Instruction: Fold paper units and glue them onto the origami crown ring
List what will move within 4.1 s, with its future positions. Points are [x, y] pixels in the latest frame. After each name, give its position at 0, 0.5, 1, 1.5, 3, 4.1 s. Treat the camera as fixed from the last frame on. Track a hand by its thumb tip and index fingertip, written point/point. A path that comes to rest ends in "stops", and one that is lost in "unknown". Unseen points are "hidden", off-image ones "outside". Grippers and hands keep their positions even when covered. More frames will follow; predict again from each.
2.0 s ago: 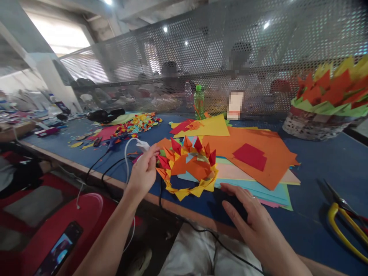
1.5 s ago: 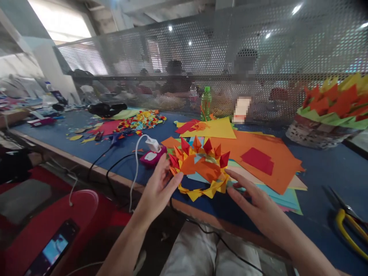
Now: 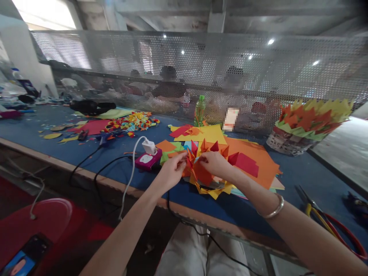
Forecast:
origami crown ring: [210, 168] [211, 168] [206, 155] stops
red paper square: [246, 163] [246, 163] [246, 163] [246, 163] [242, 161] [235, 209]
left hand: [190, 161]/[189, 155] [195, 166]/[194, 161] [181, 177]/[183, 167] [202, 189]/[211, 183] [209, 211]/[219, 208] [233, 217]/[243, 215]
right hand: [195, 162]/[196, 158] [191, 168]/[192, 163] [243, 176]/[235, 172] [278, 213]/[267, 205] [242, 160]/[247, 155] [257, 218]/[249, 215]

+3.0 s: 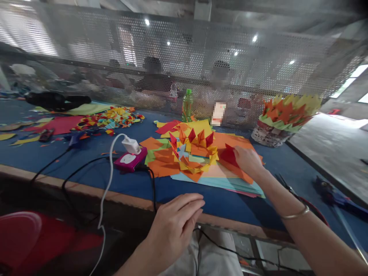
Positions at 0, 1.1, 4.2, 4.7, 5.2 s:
red paper square: [230, 155] [226, 201] [213, 193] [214, 196] [216, 198]
left hand: [197, 209]/[207, 205] [221, 213]/[230, 210] [198, 193]/[201, 192] [213, 211]/[219, 199] [213, 220]/[222, 207]
right hand: [230, 155]/[234, 150] [243, 211]/[237, 208] unknown

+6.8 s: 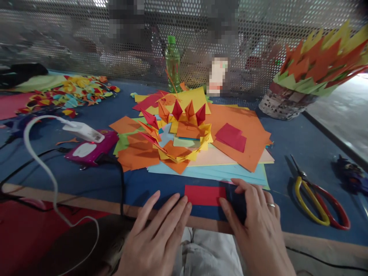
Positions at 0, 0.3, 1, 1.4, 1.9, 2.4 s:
left hand: [173, 230]/[193, 208] [176, 231]/[193, 209] [171, 230]/[191, 209] [158, 226]/[182, 205] [160, 216]/[178, 204] [186, 236]/[197, 231]
right hand: [225, 198]/[234, 185] [228, 199]/[234, 182] [205, 196]/[211, 183] [214, 196]/[207, 183] [212, 196]/[204, 193] [217, 203]/[204, 213]

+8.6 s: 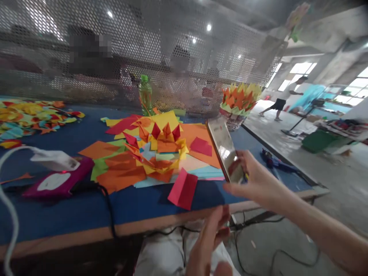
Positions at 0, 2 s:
smartphone: [226, 151] [244, 263]
left hand: [221, 260]/[221, 211] [222, 246]/[249, 249]
right hand: [224, 184]/[229, 158] [256, 231]/[227, 238]

